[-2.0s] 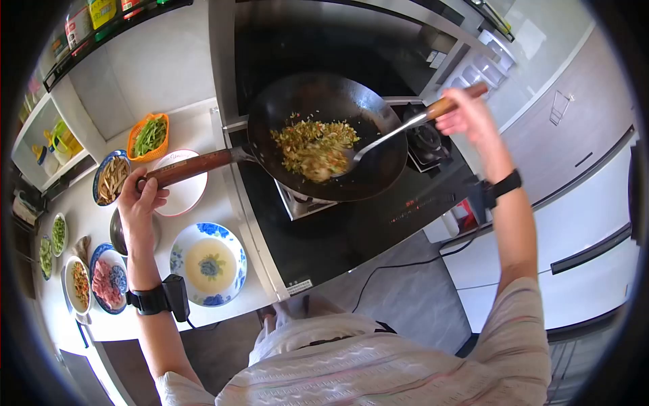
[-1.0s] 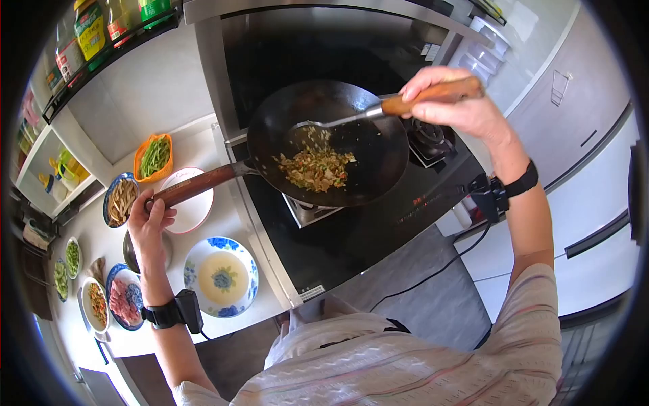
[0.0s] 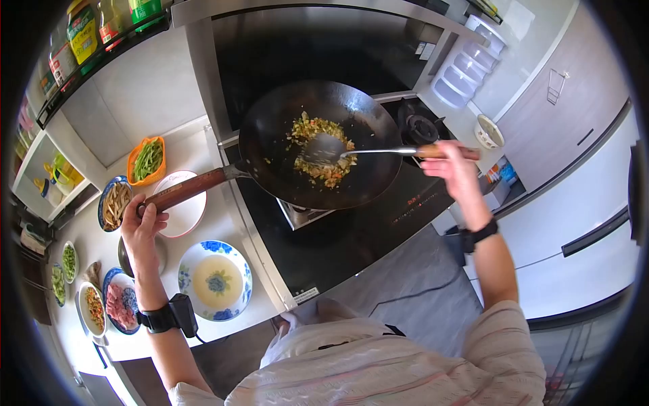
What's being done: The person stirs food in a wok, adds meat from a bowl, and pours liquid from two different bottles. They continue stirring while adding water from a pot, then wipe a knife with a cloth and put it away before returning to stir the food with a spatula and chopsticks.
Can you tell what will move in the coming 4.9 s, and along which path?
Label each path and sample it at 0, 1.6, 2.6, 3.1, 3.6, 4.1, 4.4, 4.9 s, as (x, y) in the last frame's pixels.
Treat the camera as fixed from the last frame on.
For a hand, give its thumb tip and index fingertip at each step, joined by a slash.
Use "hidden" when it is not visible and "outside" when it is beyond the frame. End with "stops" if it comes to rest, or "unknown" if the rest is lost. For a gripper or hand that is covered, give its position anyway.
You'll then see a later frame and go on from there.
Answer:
metal spatula with wooden handle: (393, 151) (387, 153) (376, 115) (408, 133) (443, 122) (429, 135) (442, 130) (411, 141)
blue-rimmed patterned bowl: (122, 300) (122, 300) (118, 344) (145, 286) (299, 148) (330, 143) (318, 136) (201, 192)
left hand: (148, 204)/(144, 194) (131, 345)/(126, 341) (135, 371)/(132, 367) (108, 325)/(109, 306) (251, 124)/(254, 141) (288, 120)/(276, 138) (263, 116)/(254, 127) (109, 234)/(115, 220)
right hand: (443, 144)/(438, 146) (444, 143)/(437, 147) (419, 104)/(414, 101) (445, 125)/(441, 124) (493, 122)/(484, 116) (440, 137)/(442, 136) (464, 133)/(461, 132) (450, 134)/(446, 135)

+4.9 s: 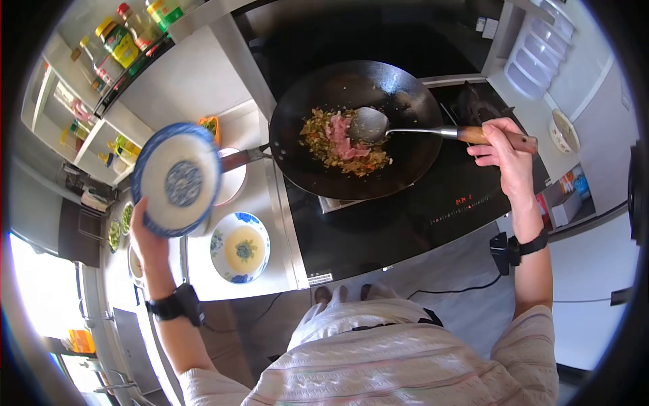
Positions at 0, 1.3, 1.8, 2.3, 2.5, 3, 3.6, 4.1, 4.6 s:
metal spatula with wooden handle: (438, 131) (413, 125) (405, 147) (452, 94) (389, 103) (294, 139) (423, 156) (432, 106) (328, 101)
blue-rimmed patterned bowl: (177, 181) (153, 258) (136, 252) stops
left hand: (142, 201)/(151, 191) (162, 280)/(164, 281) (150, 242)/(148, 235) (183, 180)/(184, 168) (184, 178)/(188, 170) stops
right hand: (487, 126)/(485, 127) (481, 130)/(477, 120) (458, 145)/(459, 140) (491, 46)/(493, 50) (431, 67)/(433, 65) (348, 154)/(331, 142) (478, 158)/(476, 154) (468, 47)/(475, 51) (370, 91)/(367, 82)

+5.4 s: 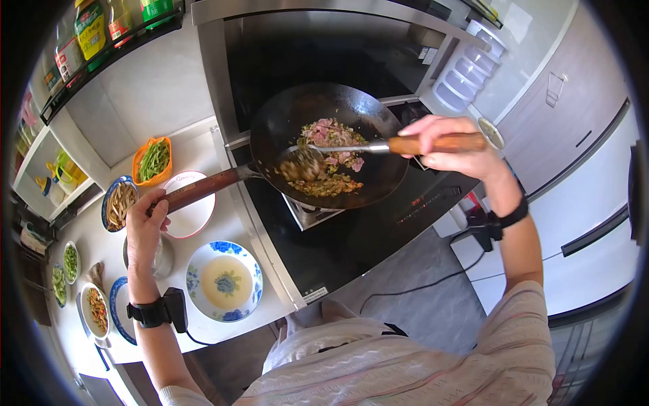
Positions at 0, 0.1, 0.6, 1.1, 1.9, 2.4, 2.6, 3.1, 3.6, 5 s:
metal spatula with wooden handle: (375, 147) (393, 152) (408, 115) (415, 148) (403, 147) (396, 102) (364, 116) (395, 102) (403, 114) (433, 140)
left hand: (164, 203)/(165, 194) (163, 203)/(164, 194) (163, 202)/(164, 192) (164, 200)/(165, 192) (164, 203)/(165, 195) (166, 204)/(167, 194) (165, 203)/(166, 195) (166, 202)/(166, 193) (165, 203)/(166, 194) (144, 207)/(136, 191)
right hand: (428, 160)/(427, 151) (451, 163)/(449, 154) (444, 105)/(442, 104) (461, 135)/(457, 137) (456, 135)/(452, 135) (431, 94)/(431, 90) (411, 113)/(409, 106) (427, 114)/(427, 108) (444, 100)/(442, 97) (471, 129)/(465, 131)

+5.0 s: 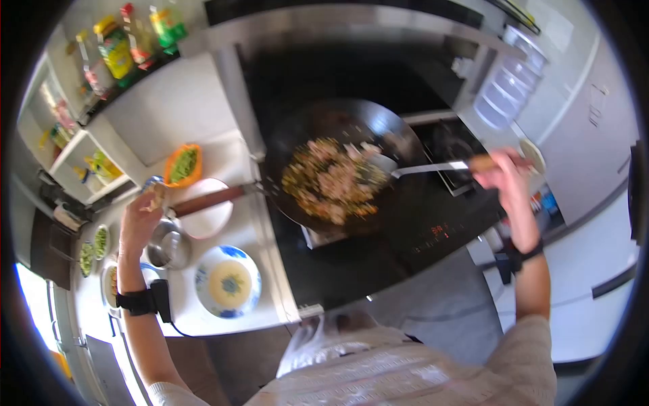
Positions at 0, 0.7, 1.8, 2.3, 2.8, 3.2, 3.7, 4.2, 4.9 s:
metal spatula with wooden handle: (444, 166) (412, 192) (417, 168) (379, 216) (395, 248) (395, 248) (395, 248) (431, 157) (436, 165)
sauce bottle with green cap: (166, 26) (168, 28) (90, 152) (265, 265) (309, 272) (318, 275) (311, 268) (271, 154) (279, 151)
left hand: (159, 210)/(155, 195) (173, 24)/(154, 25) (75, 153)/(80, 144) (272, 311)/(268, 271) (309, 316)/(305, 271) (313, 316)/(301, 267) (309, 305)/(300, 249) (257, 192)/(244, 144) (263, 170)/(274, 132)
right hand: (489, 154)/(484, 156) (480, 178)/(475, 179) (461, 180)/(463, 174) (409, 258)/(395, 253) (362, 228)/(367, 217) (373, 243)/(365, 222) (404, 216)/(388, 210) (456, 180)/(455, 169) (481, 162)/(471, 158)

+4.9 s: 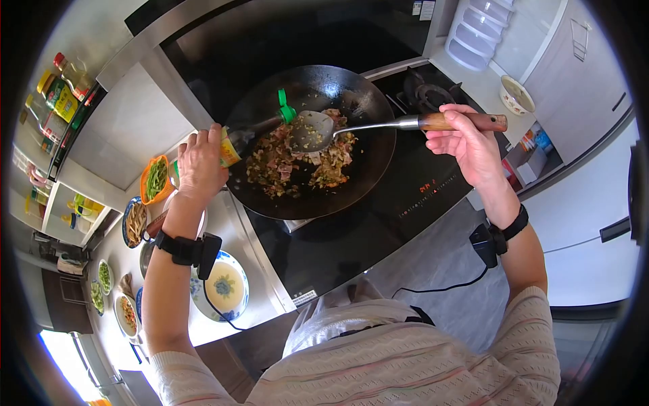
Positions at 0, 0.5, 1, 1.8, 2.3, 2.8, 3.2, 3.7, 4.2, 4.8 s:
metal spatula with wooden handle: (396, 124) (386, 128) (382, 129) (389, 97) (386, 102) (390, 103) (389, 102) (363, 83) (259, 129) (270, 98)
sauce bottle with green cap: (228, 145) (228, 143) (215, 129) (43, 86) (93, 43) (87, 47) (101, 81) stops
left hand: (216, 170)/(216, 127) (214, 166)/(216, 125) (202, 155)/(193, 117) (58, 73)/(53, 75) (107, 43)/(95, 54) unknown
right hand: (455, 111)/(443, 108) (446, 116)/(435, 112) (443, 115)/(433, 113) (463, 97)/(463, 89) (458, 106)/(466, 101) (461, 108)/(467, 106) (456, 102)/(460, 97) (405, 39)/(411, 46) (328, 101)/(317, 94) (332, 88)/(325, 79)

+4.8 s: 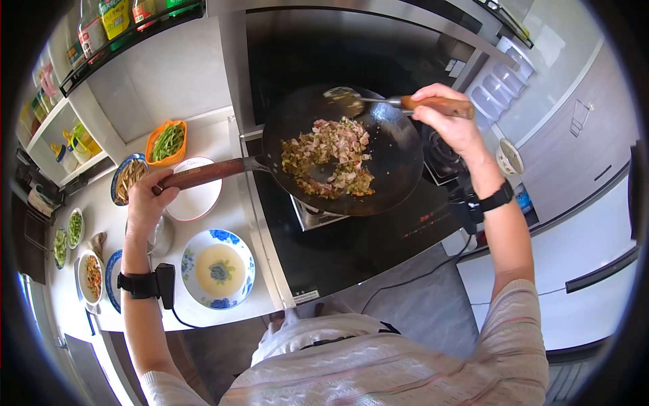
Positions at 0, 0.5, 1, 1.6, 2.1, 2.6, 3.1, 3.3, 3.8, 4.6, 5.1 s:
metal spatula with wooden handle: (391, 101) (413, 144) (436, 126) (397, 120) (419, 166) (443, 134) (370, 125) (384, 161) (372, 138) (448, 115) (400, 106)
right hand: (420, 113)/(417, 104) (481, 156)/(473, 143) (459, 92)/(461, 99) (438, 115)/(433, 110) (469, 164)/(463, 165) (475, 99)/(476, 107) (415, 121)/(408, 111) (438, 157)/(431, 144) (423, 149)/(420, 137) (467, 74)/(468, 82) (434, 88)/(430, 86)

